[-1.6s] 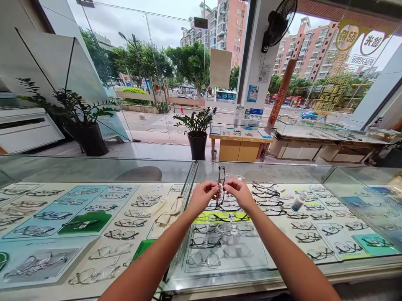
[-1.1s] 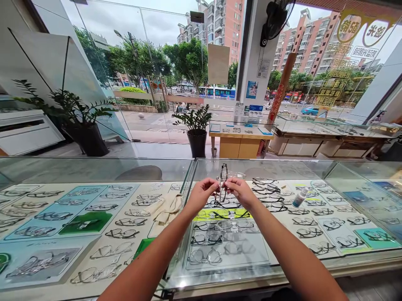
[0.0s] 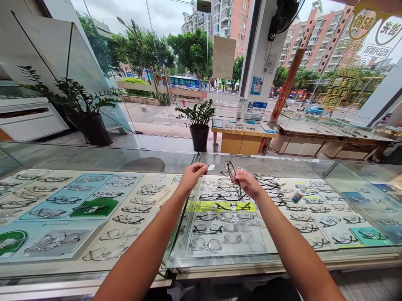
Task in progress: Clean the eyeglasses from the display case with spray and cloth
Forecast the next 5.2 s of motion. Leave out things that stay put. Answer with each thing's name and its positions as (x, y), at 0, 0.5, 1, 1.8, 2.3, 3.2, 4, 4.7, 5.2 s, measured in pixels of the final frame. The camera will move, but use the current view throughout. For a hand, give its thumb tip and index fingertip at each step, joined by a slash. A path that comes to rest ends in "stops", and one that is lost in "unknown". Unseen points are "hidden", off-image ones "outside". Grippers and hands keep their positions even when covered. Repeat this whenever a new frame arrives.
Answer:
thin dark-rimmed eyeglasses: (234, 178) (235, 173) (228, 176) (239, 171) (287, 176) outside (230, 166) (220, 178) (226, 177)
small spray bottle: (298, 195) (298, 195) (298, 195) (298, 195) (302, 190) (307, 182) (198, 169) (208, 180) (212, 180)
left hand: (210, 166)/(207, 170) (213, 168)/(212, 169) (220, 172)/(219, 175) (212, 173)/(209, 170) (217, 174)/(215, 169) (309, 189)/(306, 185) (195, 157)/(200, 180) (209, 169)/(207, 186) (214, 172)/(208, 189)
right hand: (235, 177)/(238, 179) (237, 173)/(239, 175) (232, 176)/(234, 179) (244, 167)/(244, 167) (283, 175)/(281, 173) outside (224, 166)/(228, 172) (217, 179)/(220, 185) (221, 175)/(222, 181)

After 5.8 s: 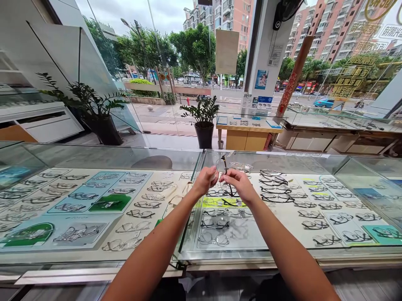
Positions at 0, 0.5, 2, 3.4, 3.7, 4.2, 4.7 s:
thin dark-rimmed eyeglasses: (227, 176) (233, 172) (235, 172) (228, 171) stops
small spray bottle: (215, 173) (197, 161) (186, 165) stops
beige cleaning cloth: (177, 196) (177, 196) (182, 193) (221, 166) (224, 169) (222, 170) (225, 167)
left hand: (218, 167)/(212, 185) (202, 163)/(200, 161) (185, 177)/(179, 182) (222, 167)/(216, 161) (224, 166)/(223, 166) (226, 165)/(222, 163) (226, 167)/(228, 166)
right hand: (222, 177)/(225, 182) (230, 171)/(229, 176) (231, 170)/(230, 174) (227, 173)/(227, 179) (228, 172)/(228, 178) (226, 174)/(227, 181) (225, 176)/(224, 178)

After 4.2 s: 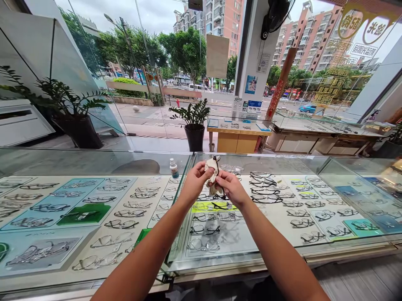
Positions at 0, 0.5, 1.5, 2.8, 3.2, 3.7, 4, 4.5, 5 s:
thin dark-rimmed eyeglasses: (218, 176) (216, 176) (214, 178) (212, 178) (227, 176) (224, 172) (223, 174) stops
beige cleaning cloth: (212, 173) (214, 170) (210, 173) (209, 173) (221, 181) (220, 184) (217, 184) stops
left hand: (215, 168)/(211, 165) (215, 170)/(218, 169) (209, 167)/(211, 172) (205, 161)/(210, 171) (217, 171)/(220, 178) (224, 178)/(226, 172) (218, 172)/(224, 173) stops
right hand: (216, 177)/(217, 184) (215, 179)/(213, 181) (211, 181)/(208, 184) (210, 183)/(208, 188) (231, 166)/(228, 170) (222, 171)/(218, 173) (221, 172)/(216, 173) (222, 171)/(220, 172) (222, 172)/(221, 171)

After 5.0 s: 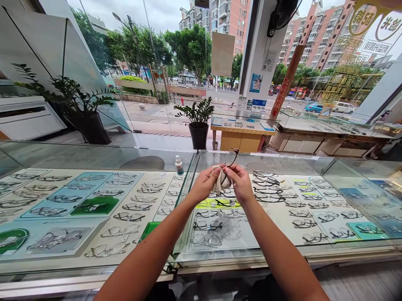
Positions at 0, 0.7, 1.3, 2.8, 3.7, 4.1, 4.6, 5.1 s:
thin dark-rimmed eyeglasses: (226, 173) (228, 170) (227, 170) (225, 167) (236, 123) (232, 124) stops
beige cleaning cloth: (219, 180) (220, 181) (217, 176) hidden (194, 190) stops
left hand: (222, 169)/(227, 170) (227, 175)/(228, 169) (214, 163)/(219, 172) (225, 176)/(215, 155) (224, 128)/(207, 109) (224, 131)/(209, 115) stops
right hand: (226, 169)/(225, 169) (228, 167)/(227, 168) (235, 164)/(233, 165) (233, 168)/(230, 175) (247, 134)/(259, 119) (243, 133)/(253, 121) (240, 136)/(249, 124) (243, 133)/(254, 121)

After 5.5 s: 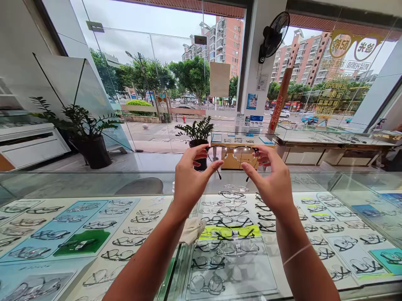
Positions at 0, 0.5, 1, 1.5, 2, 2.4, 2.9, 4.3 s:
thin dark-rimmed eyeglasses: (231, 154) (229, 153) (230, 151) (232, 153) (236, 156) (233, 156) (227, 167) (233, 156)
left hand: (222, 161)/(210, 146) (224, 162)/(207, 147) (222, 160)/(205, 142) (223, 162)/(206, 143) (226, 164)/(211, 144) (223, 163)/(211, 141) (224, 178)/(225, 157) (238, 169)/(236, 170)
right hand: (244, 163)/(252, 148) (243, 163)/(250, 147) (246, 161)/(253, 143) (263, 151)/(255, 151) (265, 149)/(252, 151) (258, 152)/(251, 149) (234, 175)/(235, 179) (234, 171)/(229, 168)

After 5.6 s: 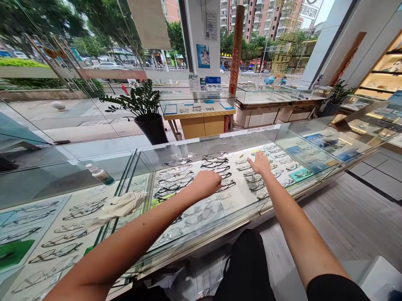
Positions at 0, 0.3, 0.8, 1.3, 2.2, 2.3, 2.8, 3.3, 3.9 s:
thick black-framed eyeglasses: (225, 175) (225, 175) (221, 176) (218, 173) (157, 161) (158, 160) (163, 161) (166, 163) (175, 157)
left hand: (218, 185)/(216, 187) (218, 186)/(215, 188) (217, 176)/(216, 177) (217, 174)/(215, 176) (142, 165)/(143, 167) (140, 166)/(142, 167) (136, 166)/(142, 167) stops
right hand: (249, 157)/(258, 152) (248, 157)/(258, 152) (248, 157)/(258, 151) (250, 157)/(258, 151) (239, 148)/(248, 138) (219, 143)/(228, 131) (145, 166)/(149, 169) (146, 171)/(152, 172) (166, 156)/(169, 156)

